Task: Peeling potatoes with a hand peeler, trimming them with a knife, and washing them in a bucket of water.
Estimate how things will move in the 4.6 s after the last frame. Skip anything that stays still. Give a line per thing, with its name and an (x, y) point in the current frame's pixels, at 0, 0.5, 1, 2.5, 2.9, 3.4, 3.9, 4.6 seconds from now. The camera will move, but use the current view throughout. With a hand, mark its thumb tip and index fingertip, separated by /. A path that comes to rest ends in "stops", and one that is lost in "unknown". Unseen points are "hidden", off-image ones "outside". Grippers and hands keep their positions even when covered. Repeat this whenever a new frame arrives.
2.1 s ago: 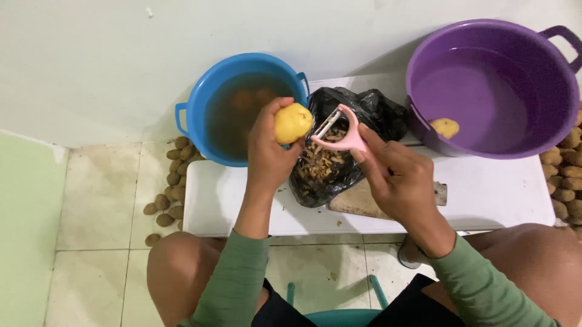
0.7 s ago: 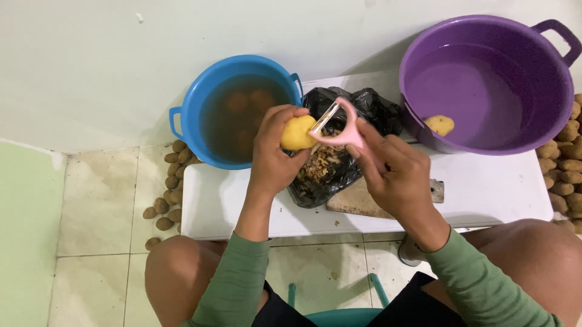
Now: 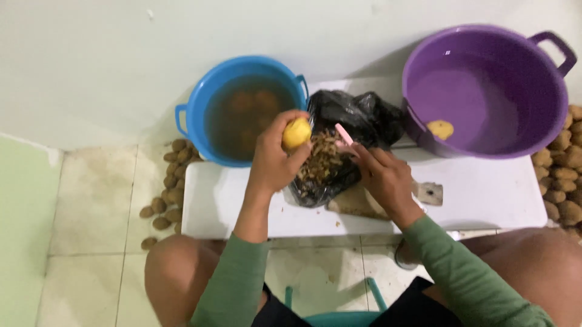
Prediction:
peeled yellow potato: (296, 134) (305, 146) (304, 147) (310, 144) (312, 153) (314, 155) (306, 154) (299, 149)
pink hand peeler: (347, 143) (355, 152) (354, 155) (374, 188) stops
kitchen knife: hidden hidden (405, 185) (394, 166) (392, 161) (388, 153) (377, 147) (363, 163)
left hand: (311, 141)/(307, 115) (324, 146)/(322, 134) (320, 144)/(319, 139) (318, 161)/(323, 131) (324, 170)/(328, 135) (325, 168)/(336, 136) (314, 165)/(320, 138) (294, 148)/(311, 132)
right hand: (355, 159)/(354, 148) (353, 160)/(355, 142) (349, 166)/(349, 151) (392, 183)/(395, 177) (401, 182)/(407, 175) (391, 178)/(381, 164) (376, 157)/(369, 153) (375, 170)/(364, 156)

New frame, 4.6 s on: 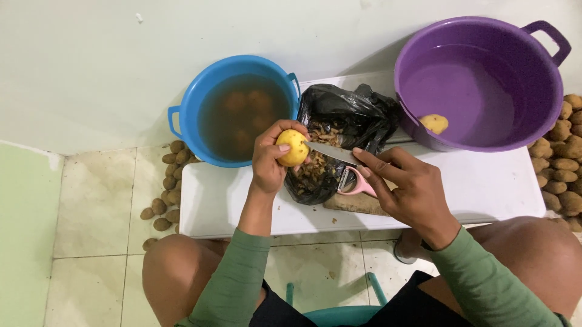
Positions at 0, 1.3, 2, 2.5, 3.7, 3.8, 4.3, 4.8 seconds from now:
peeled yellow potato: (292, 148) (293, 142) (294, 152) (302, 159) (313, 162) (314, 165) (311, 149) (308, 156)
kitchen knife: (355, 161) (345, 163) (349, 163) (345, 176) (340, 176) (342, 174) (350, 170) (338, 177)
left hand: (286, 148)/(303, 131) (291, 141)/(304, 124) (287, 147)/(300, 128) (295, 151)/(310, 139) (301, 150)/(318, 144) (303, 151)/(321, 146) (300, 141)/(310, 132) (294, 139)/(307, 142)
right hand: (368, 168)/(356, 153) (359, 176)/(351, 160) (362, 172)/(355, 158) (359, 183)/(348, 168) (356, 183)/(347, 166) (357, 181)/(348, 164) (363, 177)/(355, 163) (350, 185)/(343, 168)

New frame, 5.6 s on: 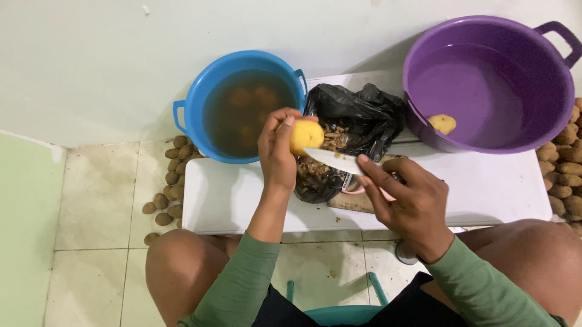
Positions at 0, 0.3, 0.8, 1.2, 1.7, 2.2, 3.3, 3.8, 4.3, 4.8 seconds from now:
peeled yellow potato: (306, 136) (301, 132) (307, 131) (318, 136) (312, 134) (301, 133) (317, 138) (323, 144) (321, 146) (314, 126)
kitchen knife: (355, 164) (363, 157) (367, 154) (365, 156) (373, 143) (358, 160) (348, 165) (351, 162) (366, 135) (372, 146)
left hand: (290, 119)/(300, 116) (289, 118)/(299, 110) (298, 122)/(304, 108) (301, 124)/(315, 113) (280, 119)/(307, 112) (282, 117)/(296, 113) (296, 121)/(315, 120) (301, 127)/(321, 126) (305, 124)/(326, 127) (296, 117)/(318, 117)
right hand: (368, 175)/(360, 159) (374, 167)/(369, 151) (377, 165)/(373, 150) (377, 168)/(370, 151) (382, 157)/(379, 139) (371, 169)/(364, 153) (359, 174)/(354, 158) (362, 173)/(356, 156) (377, 157)/(376, 139) (381, 154)/(373, 147)

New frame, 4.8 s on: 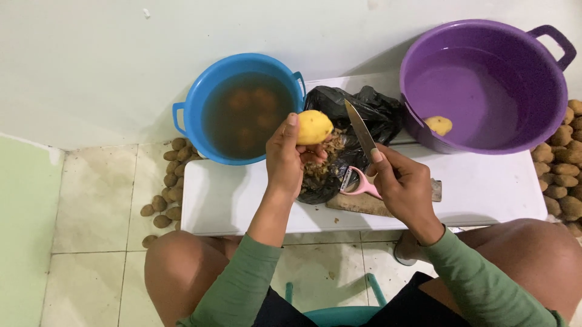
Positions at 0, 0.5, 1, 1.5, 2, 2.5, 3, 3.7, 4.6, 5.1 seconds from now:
peeled yellow potato: (312, 127) (302, 129) (302, 129) (309, 134) (320, 144) (324, 146) (310, 140) (303, 141) (325, 147) (332, 171)
kitchen knife: (369, 147) (358, 157) (360, 156) (369, 150) (357, 159) (373, 136) (358, 159) (359, 159) (379, 130) (361, 159)
left hand: (294, 119)/(316, 119) (275, 116)/(299, 111) (279, 115)/(300, 112) (285, 120)/(305, 112) (294, 132)/(314, 124) (296, 136)/(318, 128) (281, 135)/(302, 123) (282, 144)/(290, 126) (301, 140)/(316, 131) (335, 150)/(351, 144)
right hand: (379, 155)/(370, 148) (368, 167)/(362, 150) (368, 167)/(364, 151) (382, 163)/(373, 147) (367, 169)/(361, 152) (383, 151)/(377, 134) (369, 169)/(362, 155) (366, 170)/(359, 155) (387, 143)/(382, 129) (367, 151)/(362, 167)

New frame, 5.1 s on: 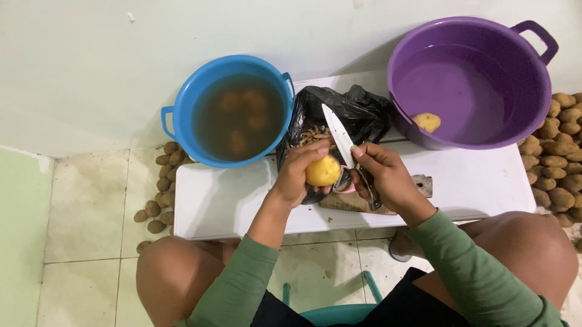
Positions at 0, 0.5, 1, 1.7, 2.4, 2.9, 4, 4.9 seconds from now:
peeled yellow potato: (322, 171) (306, 168) (309, 165) (327, 152) (461, 70) (452, 105) (457, 124) (457, 124)
kitchen knife: (350, 158) (348, 159) (371, 143) (381, 167) stops
left hand: (325, 150)/(341, 143) (303, 150)/(328, 130) (318, 146)/(318, 141) (332, 169)/(331, 127) (302, 149)/(316, 156) (314, 181)/(316, 171) (328, 176)/(333, 173) (244, 139)/(228, 143)
right hand: (358, 150)/(353, 165) (355, 152)/(351, 168) (379, 149)/(384, 151) (351, 147)/(341, 142) (448, 86)/(464, 53) (450, 113)/(451, 101) (490, 77)/(499, 79) (397, 151)/(393, 135)

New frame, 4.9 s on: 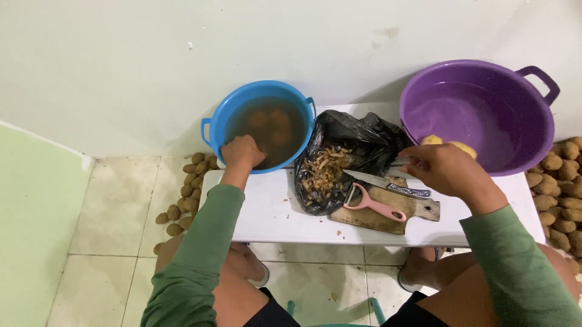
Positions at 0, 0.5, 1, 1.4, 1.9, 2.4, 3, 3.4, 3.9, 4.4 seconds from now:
left hand: (267, 150)/(252, 153) (272, 153)/(265, 140) (270, 161)/(268, 135) (261, 139)/(258, 138) (263, 139)/(259, 134) (257, 132)/(253, 141) (256, 128)/(262, 134) (267, 139)/(265, 133) (258, 128)/(257, 145) (265, 135)/(258, 134)
right hand: (404, 169)/(401, 155) (399, 178)/(391, 162) (287, 147)/(281, 139) (268, 156)/(271, 145) (264, 150)/(275, 149) (261, 152)/(258, 131) (270, 138)/(282, 140) (272, 124)/(285, 131) (257, 153)/(258, 134) (273, 131)/(279, 139)

